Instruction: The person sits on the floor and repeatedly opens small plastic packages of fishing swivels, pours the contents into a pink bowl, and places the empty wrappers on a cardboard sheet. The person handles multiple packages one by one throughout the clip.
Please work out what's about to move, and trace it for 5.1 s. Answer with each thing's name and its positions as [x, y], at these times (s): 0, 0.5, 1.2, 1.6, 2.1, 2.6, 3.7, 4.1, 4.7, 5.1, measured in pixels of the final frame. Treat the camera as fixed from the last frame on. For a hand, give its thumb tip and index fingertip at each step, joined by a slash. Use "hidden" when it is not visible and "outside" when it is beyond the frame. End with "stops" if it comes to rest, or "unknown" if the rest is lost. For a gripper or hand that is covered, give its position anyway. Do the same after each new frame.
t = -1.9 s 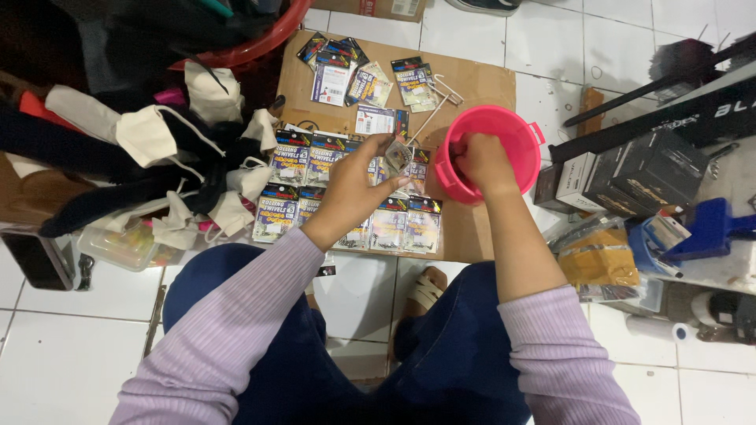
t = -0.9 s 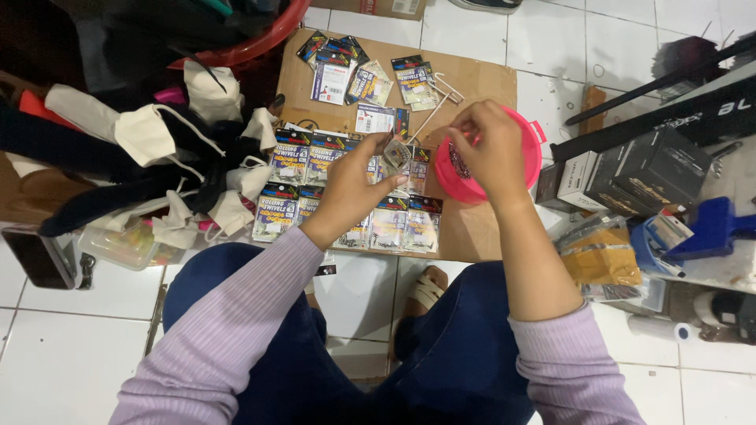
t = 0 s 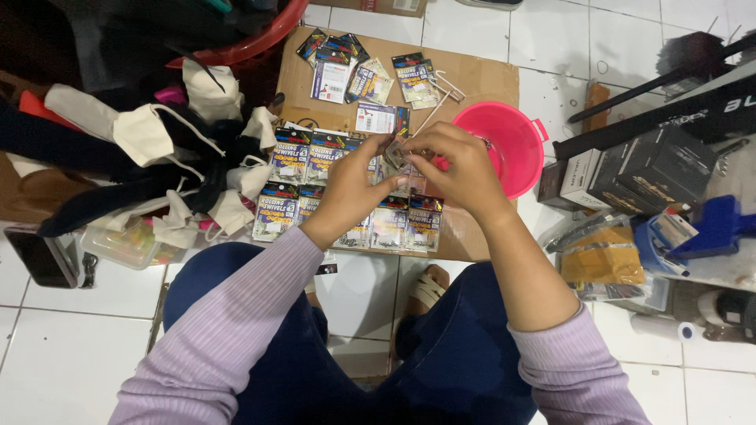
right hand: [404, 156]/[402, 148] [463, 142]/[472, 130] [472, 143]/[469, 137] [476, 139]/[473, 127] [447, 140]/[447, 119] [419, 160]/[411, 139] [461, 164]/[459, 162] [473, 148]/[464, 140] [472, 130]/[470, 109] [420, 149]/[423, 128]

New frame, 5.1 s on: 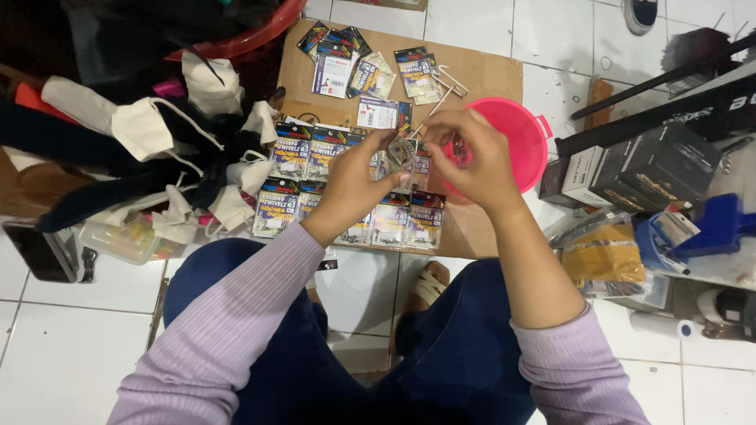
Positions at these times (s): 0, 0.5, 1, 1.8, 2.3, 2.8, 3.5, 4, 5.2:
right hand: [422, 145]/[426, 123] [415, 148]/[413, 131] [473, 137]/[478, 127] [469, 143]/[467, 139] [480, 137]/[479, 131] [432, 141]/[434, 133] [419, 142]/[416, 140] [448, 162]/[460, 143] [475, 135]/[473, 125]

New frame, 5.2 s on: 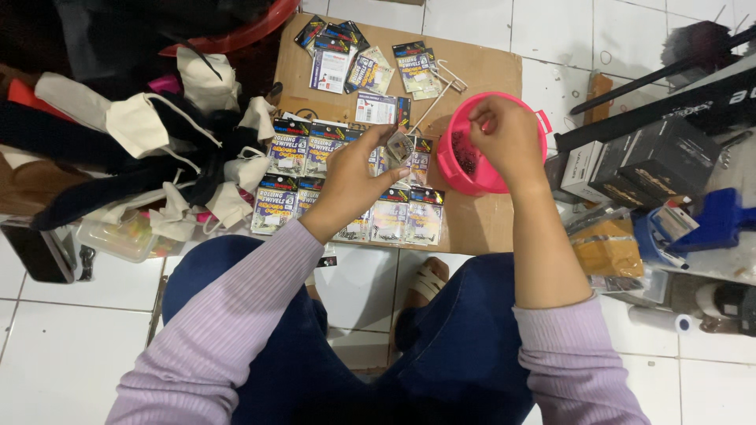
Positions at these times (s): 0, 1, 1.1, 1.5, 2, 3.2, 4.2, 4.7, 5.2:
right hand: [475, 130]/[472, 120] [449, 118]/[451, 105] [474, 109]/[479, 107] [452, 161]/[458, 154] [470, 142]/[467, 136] [405, 150]/[409, 145] [453, 158]/[457, 145] [460, 154]/[461, 151] [478, 147]/[475, 138]

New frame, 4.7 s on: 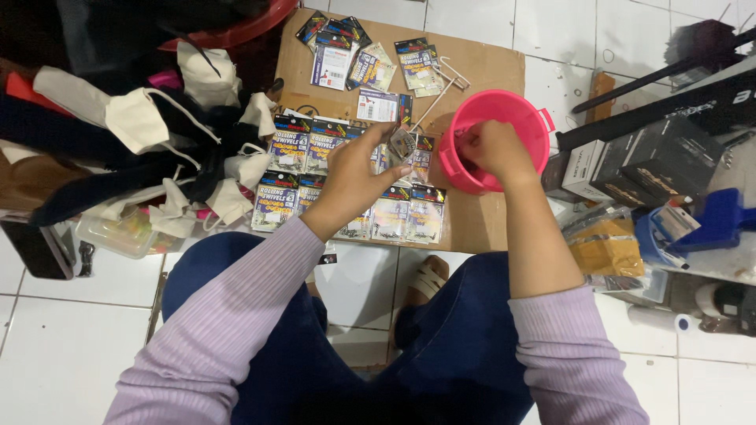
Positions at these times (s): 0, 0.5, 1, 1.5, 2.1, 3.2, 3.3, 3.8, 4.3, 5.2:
rolling swivels plastic packet: [400, 144] [402, 143] [402, 144] [402, 145] [409, 152] [394, 141] [398, 139] [405, 154] [411, 171] [431, 189]
left hand: [408, 168]/[394, 126] [409, 168]/[394, 125] [409, 167]/[397, 125] [410, 167]/[398, 126] [423, 174]/[425, 137] [393, 132]/[400, 132] [394, 133]/[403, 133] [388, 133]/[412, 140] [394, 154]/[416, 167] [409, 182]/[435, 182]
right hand: [463, 151]/[464, 147] [481, 144]/[478, 134] [449, 130]/[452, 108] [419, 145]/[416, 129] [422, 136]/[422, 131] [410, 132]/[430, 122] [414, 129]/[431, 127] [405, 134]/[394, 149] [412, 162]/[411, 166] [441, 188]/[430, 169]

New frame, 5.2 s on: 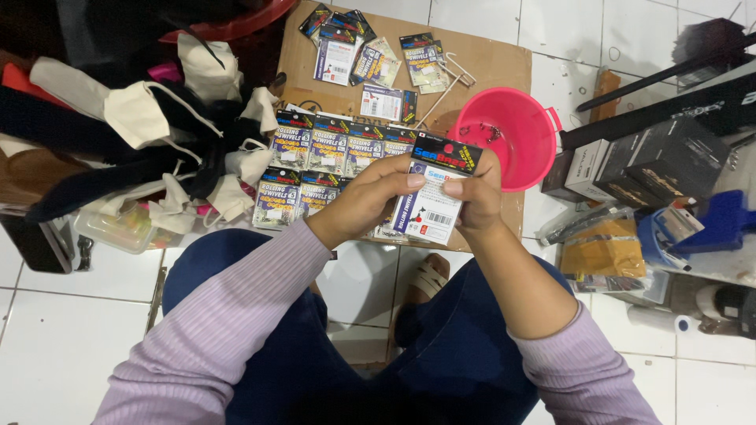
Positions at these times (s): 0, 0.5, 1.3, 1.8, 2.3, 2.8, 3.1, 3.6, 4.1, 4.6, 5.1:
rolling swivels plastic packet: [435, 189] [436, 189] [405, 132] [292, 132] [292, 140] stops
rolling swivels plastic packet: [387, 103] [387, 103] [387, 103] [387, 103] [387, 103] [387, 103] [387, 103] [413, 100] [435, 96] hidden hidden
left hand: [413, 182]/[438, 182] [410, 185]/[439, 181] [397, 140]/[404, 111] [276, 122]/[275, 118] [274, 130]/[261, 113] [348, 121]/[360, 109] [382, 116]/[392, 97] [384, 106]/[388, 105] [392, 104]/[393, 94] [412, 102]/[408, 101] [396, 153]/[373, 100]
right hand: [445, 188]/[434, 169] [454, 192]/[435, 172] [393, 171]/[406, 155] [399, 158]/[404, 151] [409, 153]/[411, 151] [452, 118]/[452, 121] [469, 113]/[469, 117] [473, 108]/[472, 115] [476, 106]/[475, 113] [451, 118]/[458, 108] [419, 143]/[425, 132]

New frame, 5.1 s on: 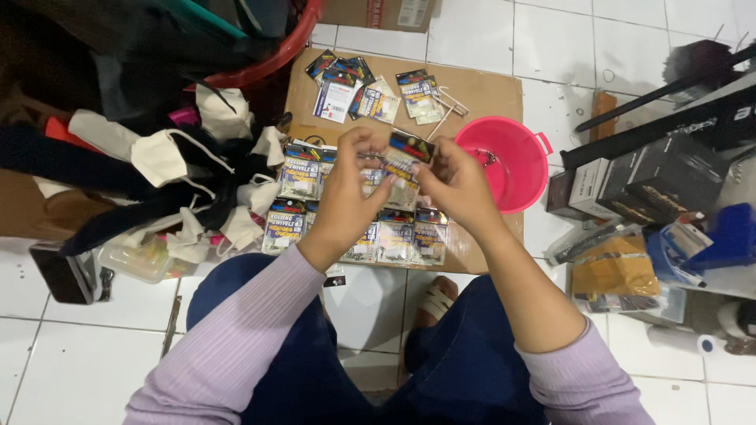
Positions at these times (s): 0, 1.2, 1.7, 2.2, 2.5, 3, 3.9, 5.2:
rolling swivels plastic packet: [405, 169] hidden [419, 195] [394, 167] [397, 158] [383, 187] [412, 189] [401, 179]
left hand: [392, 181]/[370, 134] [392, 173]/[390, 162] [402, 182]/[397, 160] [387, 171]/[396, 155] [388, 180]/[403, 166] [390, 186]/[407, 179] [390, 172]/[417, 181] [402, 184]/[410, 157]
right hand: [416, 170]/[422, 160] [439, 151]/[425, 156] [420, 174]/[422, 154] [394, 183]/[401, 145] [398, 178]/[407, 144] [401, 181]/[412, 163] [423, 158]/[421, 153] [425, 174]/[412, 175]

